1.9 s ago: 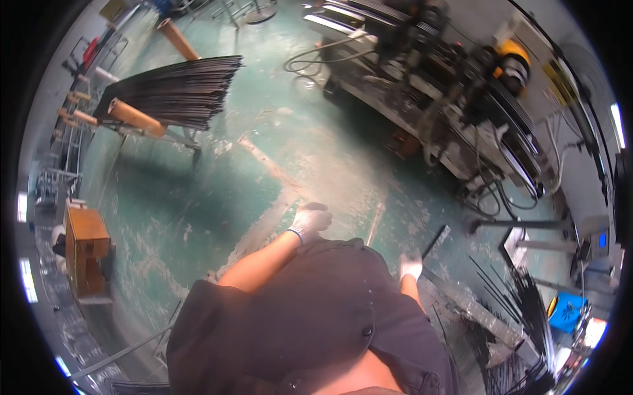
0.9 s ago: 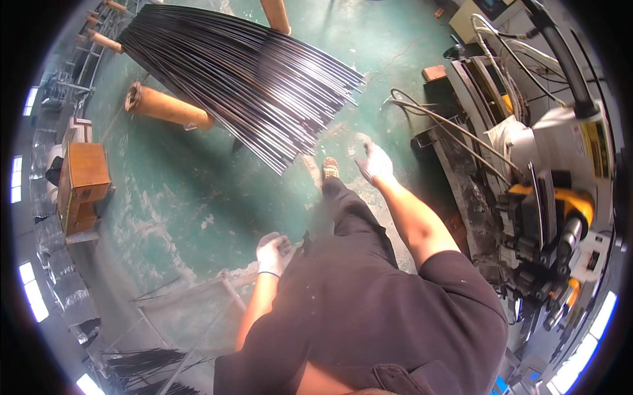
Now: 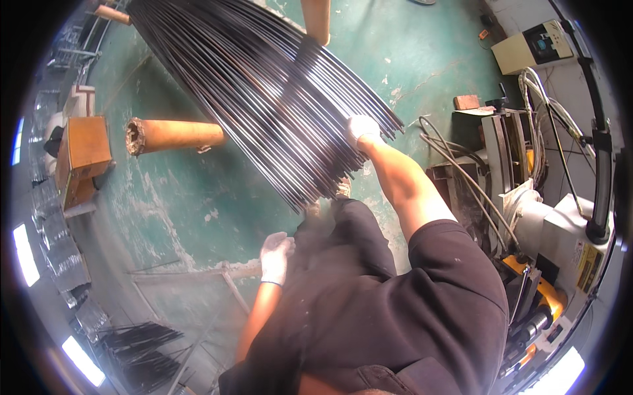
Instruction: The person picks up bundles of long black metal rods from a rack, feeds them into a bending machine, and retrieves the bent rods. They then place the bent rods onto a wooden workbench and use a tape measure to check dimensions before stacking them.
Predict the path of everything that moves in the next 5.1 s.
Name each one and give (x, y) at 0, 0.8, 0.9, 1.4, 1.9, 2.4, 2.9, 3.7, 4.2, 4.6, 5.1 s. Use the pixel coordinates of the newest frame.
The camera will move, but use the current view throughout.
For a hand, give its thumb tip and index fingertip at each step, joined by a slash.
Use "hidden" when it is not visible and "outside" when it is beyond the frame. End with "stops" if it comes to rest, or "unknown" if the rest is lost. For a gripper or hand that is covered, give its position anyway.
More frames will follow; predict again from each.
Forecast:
bundle of black metal rods: hidden hidden hidden hidden hidden (298, 144) (313, 193) (435, 326) (493, 323) (510, 305) (518, 306)
left hand: (286, 240)/(284, 234) (285, 221)/(285, 212) (279, 227)/(278, 218) (272, 244)/(271, 236) (275, 229)/(271, 221) (291, 205)/(292, 200) (303, 161)/(314, 171) (446, 272)/(447, 270) (556, 240)/(560, 224) (535, 193)/(537, 191) (543, 156)/(543, 159)
right hand: (348, 129)/(352, 132) (353, 168)/(362, 167) (356, 153)/(358, 153) (352, 128)/(352, 130) (343, 134)/(344, 134) (354, 221)/(362, 213) (409, 349)/(413, 344) (444, 348)/(448, 350) (474, 347)/(476, 342) (500, 340)/(500, 335) (510, 335)/(510, 329)

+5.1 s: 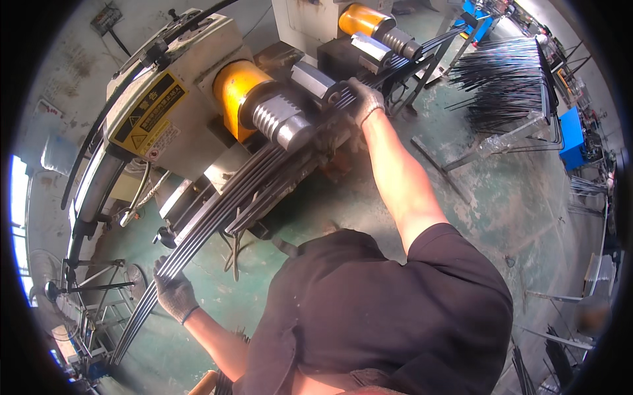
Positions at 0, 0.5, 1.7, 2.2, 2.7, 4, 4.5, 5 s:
bundle of black metal rods: (297, 133) (320, 118) (319, 117) (332, 120) (300, 138) (346, 115) (346, 104) (346, 104)
left hand: (154, 273)/(155, 263) (172, 259)/(170, 250) (177, 247)/(174, 238) (200, 228)/(203, 217) (158, 286)/(159, 279) (122, 338)/(127, 328) (198, 309)/(207, 301) (245, 261)/(250, 254)
right hand: (352, 77)/(345, 82) (337, 81)/(331, 87) (329, 90)/(329, 102) (341, 105)/(341, 103) (377, 155)/(370, 147) (338, 241)/(346, 245) (350, 233)/(357, 235) (394, 198)/(395, 203)

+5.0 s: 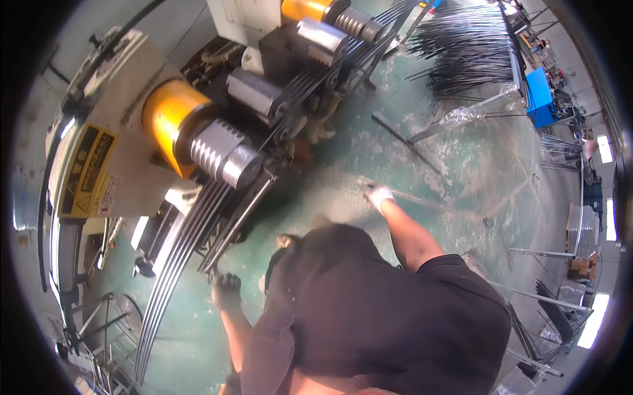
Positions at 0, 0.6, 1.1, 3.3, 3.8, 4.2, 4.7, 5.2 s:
bundle of black metal rods: (297, 104) (297, 104) (297, 104) (291, 86) (298, 81) (305, 77) (310, 81) (315, 89)
left hand: (225, 280)/(229, 271) (255, 262)/(250, 262) (274, 236)/(274, 236) unknown
right hand: (363, 186)/(365, 191) (356, 182)/(361, 188) (348, 147)/(351, 152) unknown

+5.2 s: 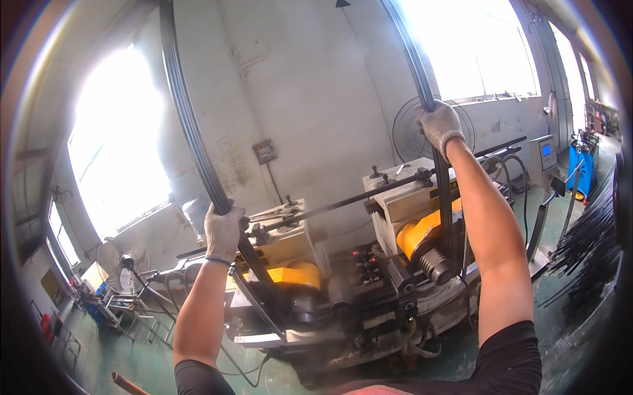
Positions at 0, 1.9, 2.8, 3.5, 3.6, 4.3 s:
bundle of black metal rods: (374, 308) outside hidden hidden hidden hidden
left hand: (240, 209)/(233, 202) (205, 335)/(202, 329) unknown

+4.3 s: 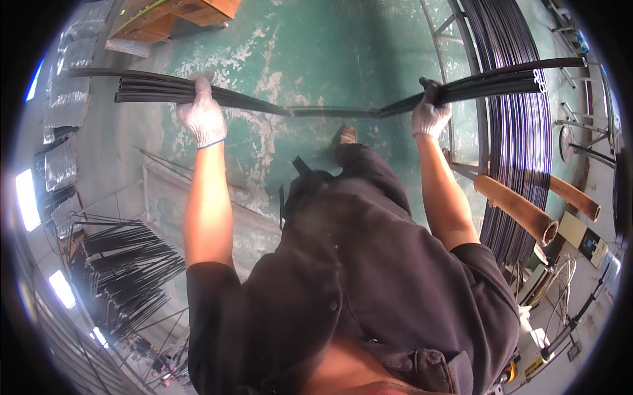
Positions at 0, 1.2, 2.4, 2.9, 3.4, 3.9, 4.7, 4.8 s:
bundle of black metal rods: (331, 113) (321, 66) (305, 69) (301, 70) (304, 67) (302, 65) (329, 68) (328, 69)
left hand: (202, 77)/(204, 73) (227, 60)/(227, 56) (233, 63)/(231, 60) (235, 63)/(234, 62) (234, 61)/(233, 59) (219, 56)/(221, 53) (215, 57)/(213, 58) (216, 54)/(215, 53)
right hand: (431, 83)/(426, 80) (416, 82)/(419, 81) (421, 85)/(421, 84) (426, 83)/(424, 83) (422, 84)/(423, 84) (422, 84)/(423, 85) (411, 80)/(412, 80) (412, 82)/(414, 80)

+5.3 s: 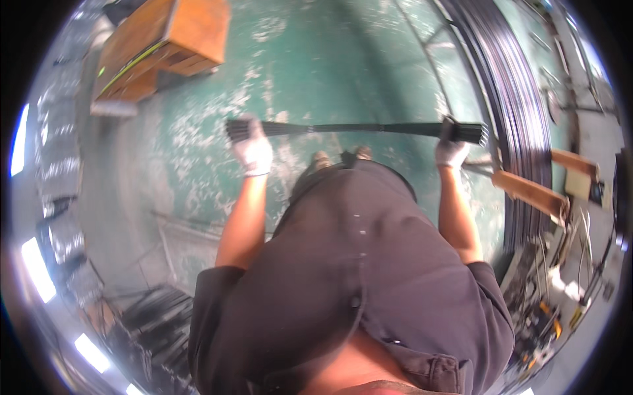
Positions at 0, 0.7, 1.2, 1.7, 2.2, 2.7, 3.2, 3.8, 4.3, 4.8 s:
single U-shaped black metal rod: hidden hidden hidden hidden (345, 121) (355, 106) (357, 90) (339, 95) (341, 98) (331, 103)
left hand: (250, 121)/(244, 121) (254, 121)/(253, 121) (254, 114)/(252, 113) (251, 115)/(250, 114) (248, 119)/(248, 117) (248, 128)/(247, 126) (251, 130)/(249, 128) (255, 134)/(250, 131) (255, 139)/(244, 128) (254, 140)/(252, 135)
right hand: (445, 119)/(444, 116) (447, 115)/(445, 111) (445, 110)/(446, 108) (478, 102)/(480, 102) (470, 55)/(468, 52) (492, 18)/(496, 23) (383, 15)/(388, 16) (250, 135)/(262, 126) (242, 147)/(246, 137) (424, 57)/(421, 42)

